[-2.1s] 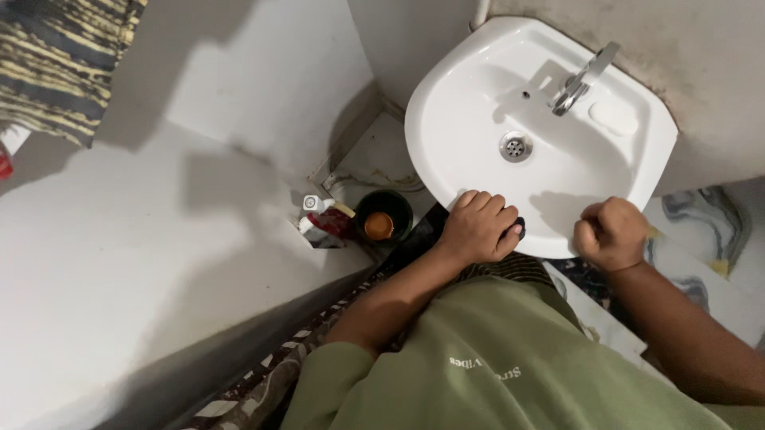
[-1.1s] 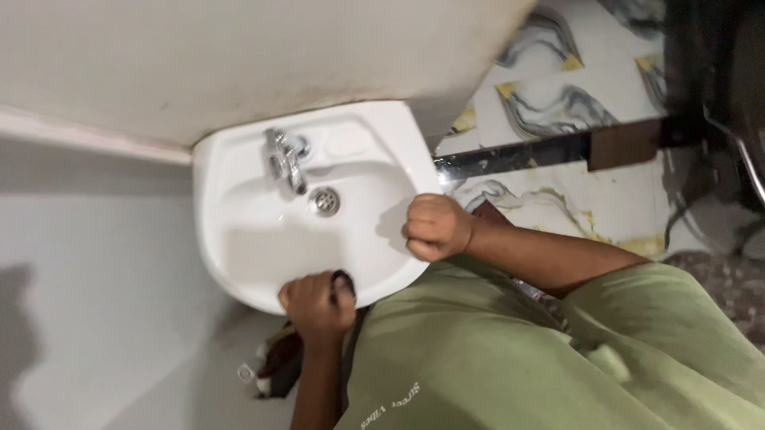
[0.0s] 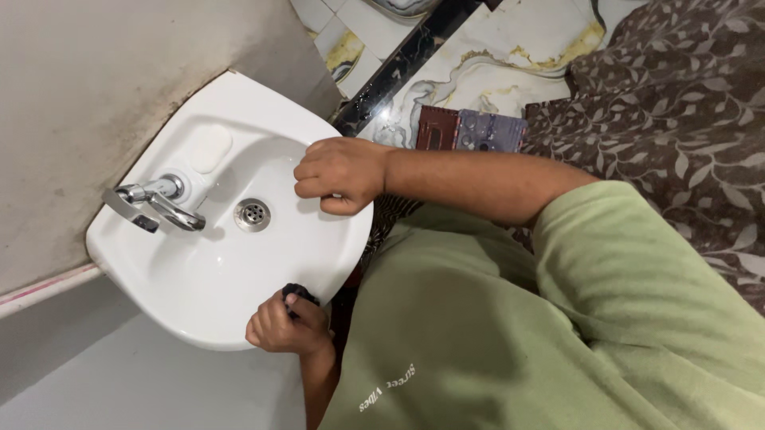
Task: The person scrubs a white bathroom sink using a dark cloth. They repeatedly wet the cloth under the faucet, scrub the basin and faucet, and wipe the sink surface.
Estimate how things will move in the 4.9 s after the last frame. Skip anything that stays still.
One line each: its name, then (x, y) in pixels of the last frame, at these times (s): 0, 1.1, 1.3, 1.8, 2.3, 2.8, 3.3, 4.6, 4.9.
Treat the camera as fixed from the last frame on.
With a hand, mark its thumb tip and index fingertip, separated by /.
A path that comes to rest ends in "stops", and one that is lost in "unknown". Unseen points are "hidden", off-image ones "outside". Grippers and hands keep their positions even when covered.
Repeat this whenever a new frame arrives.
dark cloth: (299, 297) (302, 291) (303, 293) (337, 263) (367, 241) (338, 281) (360, 254) (337, 272) (364, 218)
left hand: (285, 291)/(286, 293) (290, 290)/(289, 289) (291, 293)/(289, 291) (328, 257)/(323, 257) (377, 227)/(356, 224) (343, 277)/(330, 271) (366, 250)/(353, 247) (344, 268)/(333, 264) (373, 209)/(361, 212)
right hand: (326, 199)/(311, 193) (336, 189)/(325, 184) (339, 194)/(330, 187) (342, 205)/(332, 200) (349, 213)/(341, 210) (345, 207)/(340, 206) (353, 200)/(350, 197) (358, 198)/(352, 194) (355, 191)/(348, 191)

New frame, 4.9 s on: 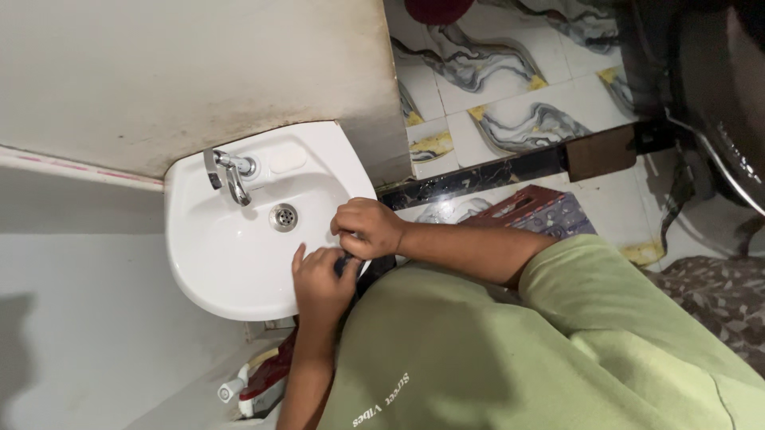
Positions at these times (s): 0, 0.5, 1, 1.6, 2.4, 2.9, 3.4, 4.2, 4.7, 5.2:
dark cloth: (343, 262) (334, 277) (274, 303) (341, 267) (339, 264) (302, 292) (331, 258) (352, 162) (346, 173) (314, 127)
left hand: (354, 258)/(343, 256) (342, 276)/(332, 271) (285, 299)/(276, 296) (350, 266)/(338, 261) (350, 264)/(339, 259) (311, 287)/(300, 282) (341, 249)/(324, 250) (277, 277)/(281, 279) stops
right hand: (346, 234)/(340, 231) (346, 235)/(340, 233) (347, 238)/(342, 236) (344, 236)/(341, 232) (343, 235)/(337, 233) (350, 229)/(343, 231) (337, 256)/(321, 234) (360, 170)/(346, 152) (359, 178)/(339, 164) (325, 129)/(308, 117)

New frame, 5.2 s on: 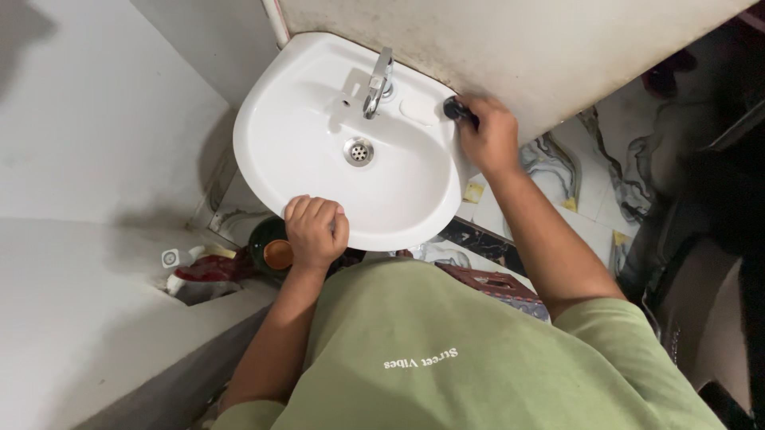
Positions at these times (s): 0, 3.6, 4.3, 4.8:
dark cloth: (458, 110) (461, 177) (451, 203) (449, 157)
left hand: (337, 207)/(337, 213) (339, 223)/(335, 227) (332, 235)/(329, 240) (333, 239)/(332, 245)
right hand: (465, 118)/(461, 99) (468, 187)/(458, 170) (460, 213)/(451, 193) (458, 167)/(449, 149)

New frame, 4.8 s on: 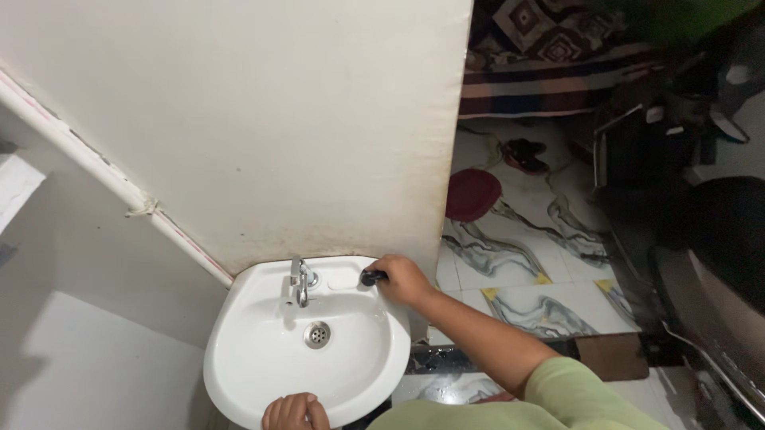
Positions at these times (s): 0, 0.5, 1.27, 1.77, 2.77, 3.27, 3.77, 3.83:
dark cloth: (372, 277) (386, 312) (392, 311) (378, 283) (379, 280) (410, 302) (388, 289) (386, 284)
right hand: (383, 282)/(369, 272) (399, 317)/(382, 304) (404, 316)/(389, 303) (389, 288)/(375, 278) (390, 284)/(377, 275) (419, 306)/(406, 293) (397, 293)/(387, 283) (394, 288)/(385, 278)

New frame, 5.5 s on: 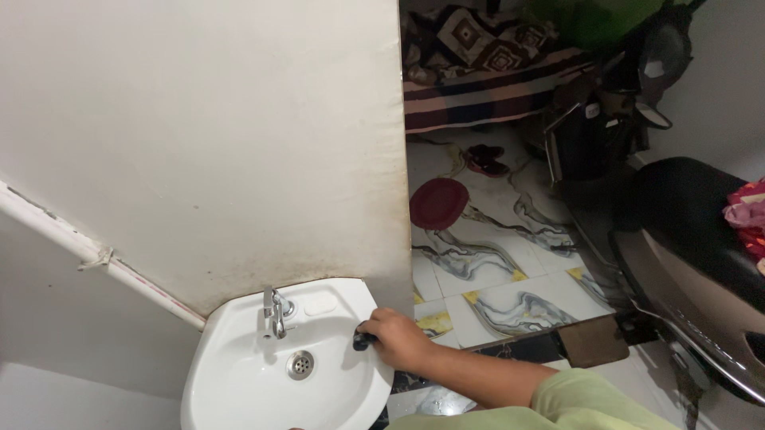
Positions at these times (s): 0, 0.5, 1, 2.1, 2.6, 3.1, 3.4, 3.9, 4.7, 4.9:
dark cloth: (363, 339) (355, 293) (360, 336) (354, 330) (348, 300) (341, 316) (347, 282) (357, 335) (365, 310) (367, 332)
right hand: (376, 341)/(361, 331) (362, 299)/(354, 288) (374, 338)/(359, 329) (367, 333)/(356, 326) (357, 306)/(353, 297) (358, 317)/(347, 312) (351, 288)/(346, 278) (369, 338)/(358, 329) (372, 318)/(363, 305) (377, 338)/(365, 325)

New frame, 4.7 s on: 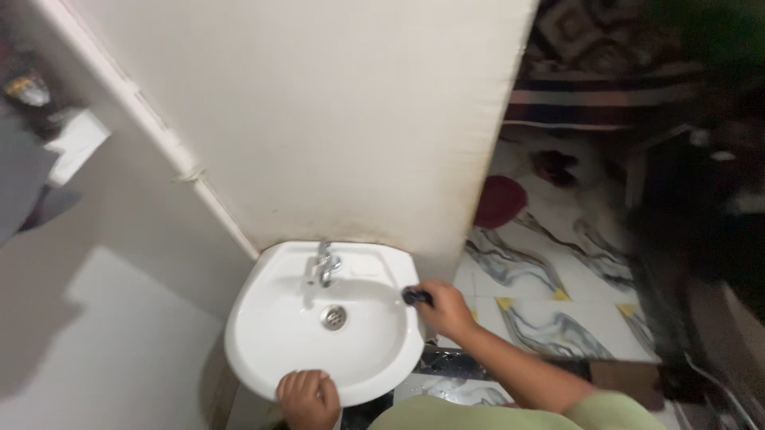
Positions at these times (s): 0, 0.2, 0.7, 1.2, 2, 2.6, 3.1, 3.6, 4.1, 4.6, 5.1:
dark cloth: (415, 295) (414, 316) (409, 267) (423, 296) (430, 282) (427, 277) (423, 361) (410, 301) (417, 385) (331, 418) (334, 406)
left hand: (321, 376)/(323, 377) (324, 376)/(324, 382) (334, 388)/(335, 396) (334, 388)/(336, 393) (334, 381)/(335, 386) (332, 384)/(333, 389) (333, 383)/(335, 388) (334, 383)/(335, 388) (338, 387)/(337, 393) (293, 405)/(288, 397) (330, 413)/(320, 399)
right hand: (420, 304)/(413, 290) (422, 324)/(413, 308) (412, 271)/(409, 258) (431, 303)/(421, 287) (435, 290)/(430, 276) (433, 284)/(425, 270) (440, 368)/(416, 354) (429, 307)/(405, 295) (444, 392)/(410, 387) (348, 410)/(329, 418) (352, 404)/(321, 379)

